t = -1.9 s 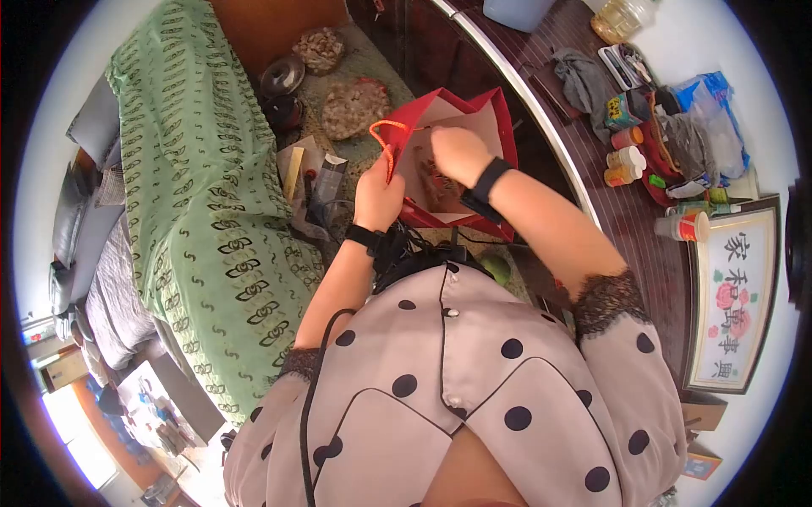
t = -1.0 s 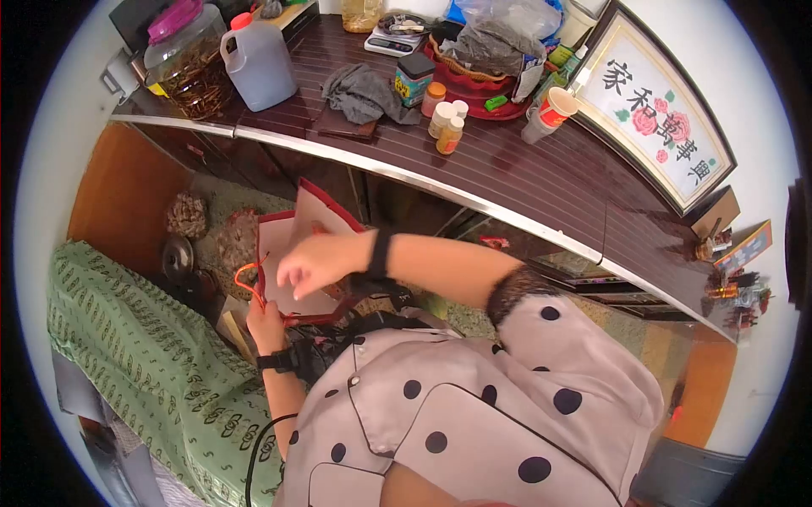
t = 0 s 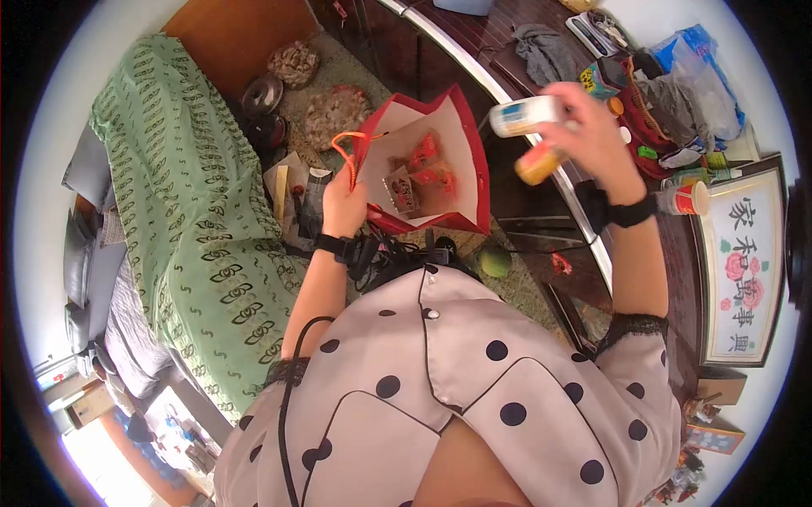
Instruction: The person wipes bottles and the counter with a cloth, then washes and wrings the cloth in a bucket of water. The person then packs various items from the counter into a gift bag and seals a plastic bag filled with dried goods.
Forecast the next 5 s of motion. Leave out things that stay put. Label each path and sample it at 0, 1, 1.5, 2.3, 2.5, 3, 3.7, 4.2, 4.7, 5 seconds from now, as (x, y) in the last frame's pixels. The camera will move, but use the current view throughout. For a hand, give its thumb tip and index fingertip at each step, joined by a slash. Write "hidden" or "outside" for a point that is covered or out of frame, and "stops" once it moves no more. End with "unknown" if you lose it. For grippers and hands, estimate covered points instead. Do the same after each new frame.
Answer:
red paper gift bag: (421, 165) (450, 184) (445, 169) (426, 169) (430, 168) (461, 174) (479, 198) (450, 176) (441, 169) (443, 167)
white pill bottle: (525, 117) (441, 187) (416, 209) stops
yellow bottle with white cap: (542, 161) (452, 206) (428, 218) stops
pink bottle with orange cap: (614, 108) (614, 108) (614, 108) (611, 116) (558, 127) hidden hidden hidden hidden hidden
small white bottle with orange label: (623, 134) (623, 134) (623, 134) (609, 139) (562, 159) hidden hidden (428, 193) stops
teal container with black lid: (605, 77) (605, 77) (605, 77) (605, 77) (605, 77) (605, 77) (605, 77) (605, 77) (599, 86) (622, 98)
left hand: (358, 185)/(358, 157) (380, 198)/(387, 171) (372, 177)/(381, 153) (360, 182)/(363, 158) (364, 185)/(367, 157) (397, 206)/(398, 174) (400, 209)/(406, 181) (379, 183)/(384, 156) stops
right hand: (544, 130)/(546, 94) (409, 219)/(413, 211) (533, 124)/(524, 116) (612, 119)/(622, 110) (581, 139)/(572, 109) (414, 184)/(414, 175) (435, 190)/(440, 191) (581, 75)/(592, 60) (602, 86)/(623, 71) (637, 101)/(661, 69)

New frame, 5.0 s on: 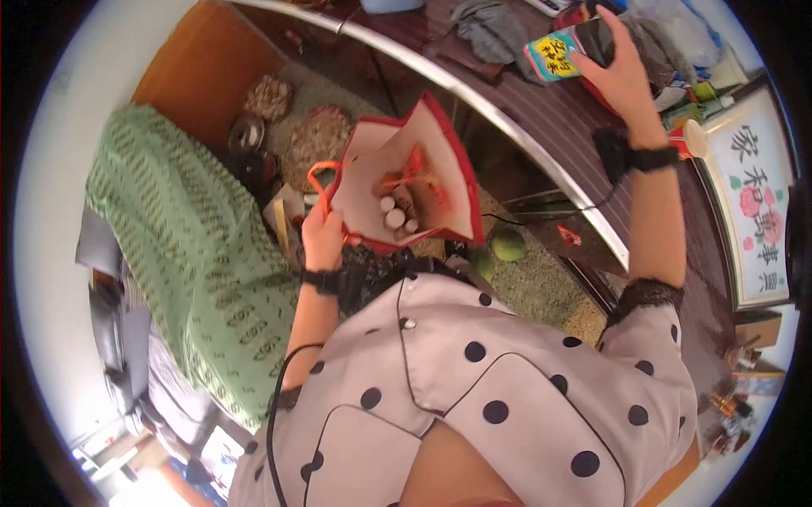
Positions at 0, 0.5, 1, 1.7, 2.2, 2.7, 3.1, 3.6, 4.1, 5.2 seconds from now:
red paper gift bag: (403, 177) (418, 200) (439, 194) (425, 200) (391, 163) (385, 163) (387, 161) (389, 166) (403, 169) (407, 184)
teal container with black lid: (567, 52) hidden hidden hidden (378, 161) stops
blue snack packet: hidden hidden (670, 102) (670, 102) (671, 99) (655, 99) (655, 100) (661, 99) (649, 113) (604, 158)
left hand: (339, 213)/(339, 185) (350, 225)/(350, 193) (362, 236)/(366, 196) (349, 218)/(354, 192) (319, 207)/(317, 188) (316, 216)/(311, 194) (316, 212)/(312, 191) (319, 211)/(316, 191) (325, 204)/(328, 185) (339, 208)/(337, 181)
right hand: (582, 50)/(599, 6) (391, 187)/(368, 175) (402, 174)/(397, 162) (407, 183)/(398, 165) (706, 79)/(698, 82) (685, 68)/(681, 76) (687, 86)/(687, 84) (694, 68)/(686, 69) (691, 87)/(685, 89) (667, 146)/(657, 125)

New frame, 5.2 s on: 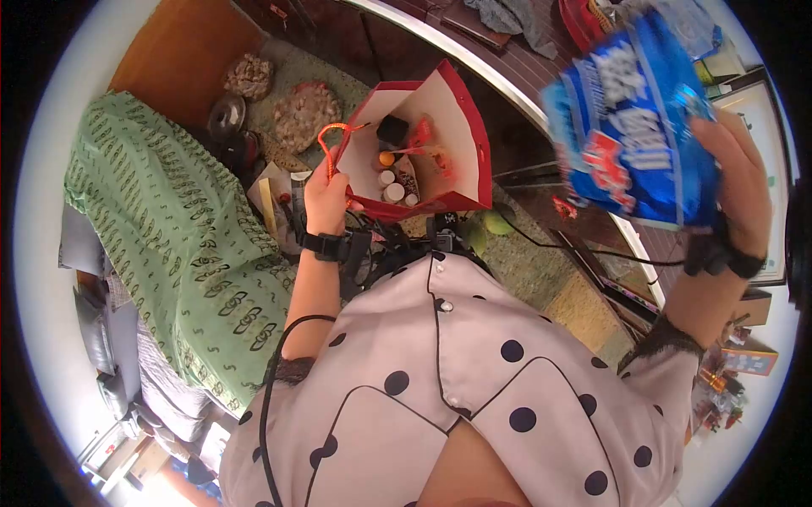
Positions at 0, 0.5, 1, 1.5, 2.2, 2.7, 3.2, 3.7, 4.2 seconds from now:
red paper gift bag: (416, 150) (409, 154) (411, 170) (398, 169) (374, 149) (375, 146) (370, 140) (378, 135) (388, 133)
blue snack packet: (634, 127) (382, 173) (385, 172) (382, 176) (393, 143) stops
small clear bag of dried goods: (677, 37) (677, 37) (677, 37) (677, 37) (643, 94) (678, 61) (656, 28) (668, 34) (653, 82)
large zip bag of dried goods: (665, 24) (665, 24) (665, 24) (665, 24) (665, 24) (665, 24) (647, 14) (660, 22) (631, 71)
left hand: (343, 176)/(339, 149) (346, 192)/(340, 162) (345, 207)/(338, 176) (334, 201)/(331, 177) (303, 196)/(299, 179) (307, 200)/(305, 194) (309, 201)/(302, 189) (311, 189)/(309, 183) (319, 182)/(316, 173)
right hand: (699, 121)/(686, 101) (390, 170)/(393, 183) (406, 187)/(402, 174) (385, 159)/(390, 157) (636, 102)/(644, 118) (691, 68)/(691, 65) (678, 8)/outside (698, 22)/(697, 16) (672, 64)/(674, 55)

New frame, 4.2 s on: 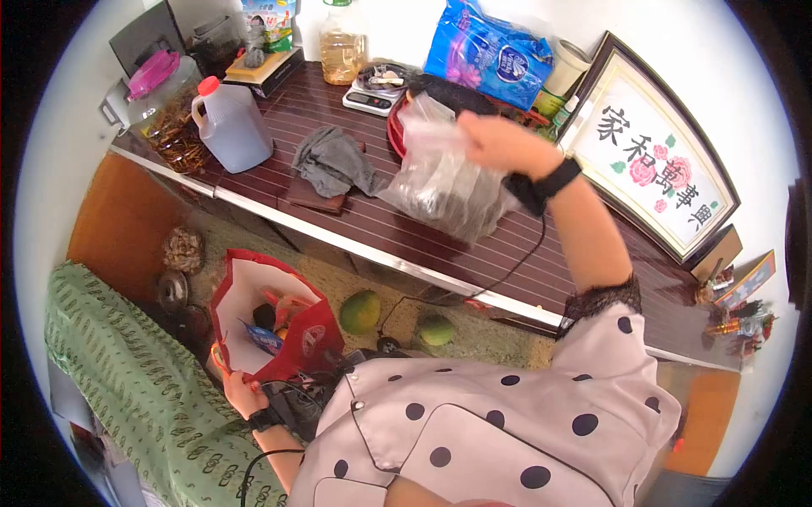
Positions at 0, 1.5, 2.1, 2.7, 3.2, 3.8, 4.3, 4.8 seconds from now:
red paper gift bag: (274, 319) (275, 324) (263, 312) (241, 314) (280, 343) (316, 370) (605, 339) (636, 235)
large zip bag of dried goods: (447, 175) (480, 186) (471, 198) stops
left hand: (235, 370)/(232, 363) (240, 377)/(233, 366) (221, 360)/(211, 341) (236, 333)/(235, 337) (234, 348)/(243, 359) (206, 386)/(186, 358) (232, 351)/(165, 288) (209, 331)/(164, 278)
right hand: (472, 147)/(473, 134) (425, 239)/(418, 221) (296, 302)/(287, 284) (264, 392)/(259, 330) (283, 351)/(280, 346) (348, 454)/(328, 438) (733, 416)/(743, 385) (706, 241)/(709, 232)

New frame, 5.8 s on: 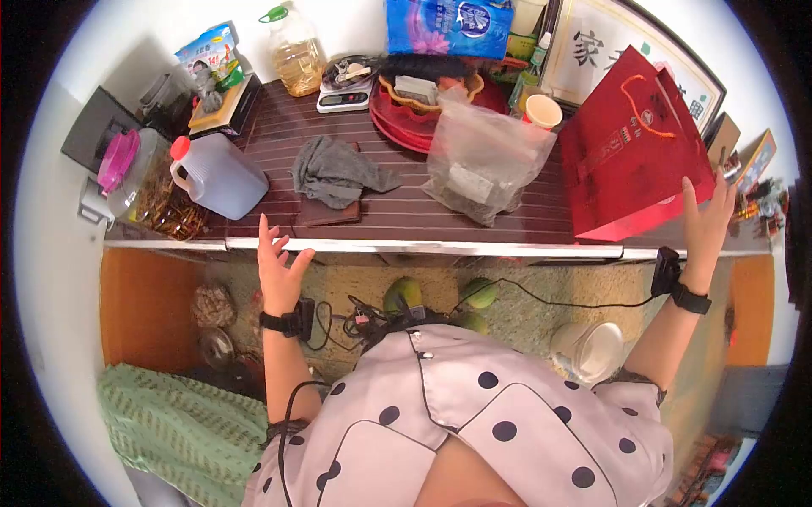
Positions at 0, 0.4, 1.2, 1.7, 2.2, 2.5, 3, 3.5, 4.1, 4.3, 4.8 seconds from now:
large zip bag of dried goods: (485, 162) (485, 162) (441, 174) (385, 170) (391, 211) (384, 205) (364, 206) (360, 212) (364, 223) (368, 230) (403, 210)
left hand: (311, 249)/(262, 217) (256, 230)/(231, 191) (410, 194)/(384, 112) (362, 164)/(370, 167) (361, 159)/(380, 176) (356, 164)/(370, 176) (338, 192)/(338, 168) (344, 226)/(334, 157) (353, 222)/(356, 206) (351, 221)/(357, 207) (345, 195)/(342, 152)
right hand: (689, 180)/(721, 166) (483, 174)/(516, 123) (453, 155)/(435, 147) (410, 178)/(410, 129) (387, 225)/(396, 174) (379, 216)/(401, 195) (363, 187)/(381, 172) (343, 210)/(351, 166) (356, 238)/(333, 172) (360, 243)/(350, 184) (410, 197)/(413, 191)

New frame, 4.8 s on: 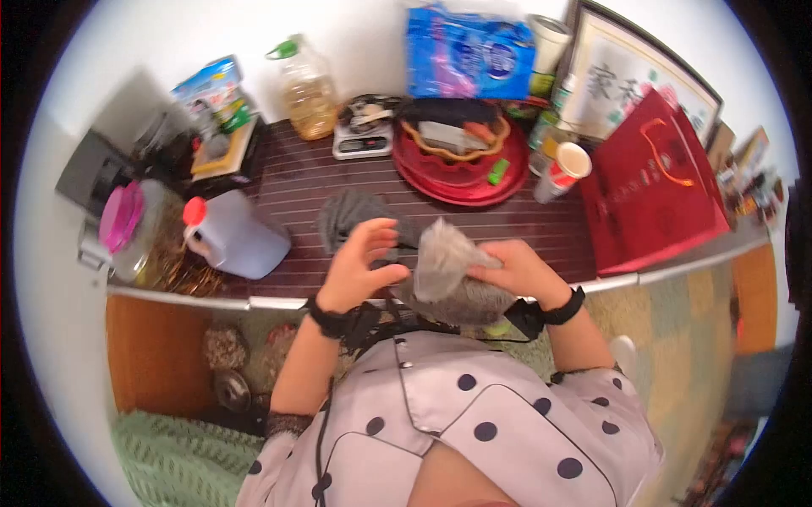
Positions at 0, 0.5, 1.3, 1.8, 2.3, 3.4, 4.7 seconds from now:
small clear bag of dried goods: hidden hidden (484, 130) (431, 226) (554, 217) (542, 227) (547, 223)
large zip bag of dried goods: (454, 276) (529, 158) (479, 143) (437, 240) (443, 232) (451, 220) (457, 212)
left hand: (405, 274)/(394, 224) (405, 272)/(401, 240) (392, 267)/(383, 233) (429, 270)/(415, 228) (412, 221)/(404, 205) (399, 188)/(399, 173) (379, 178)/(382, 172)
right hand: (471, 272)/(470, 262) (548, 146)/(549, 142) (504, 143)/(510, 119) (456, 222)/(440, 200) (560, 222)/(558, 207) (530, 214)/(544, 187) (536, 169)/(535, 163)

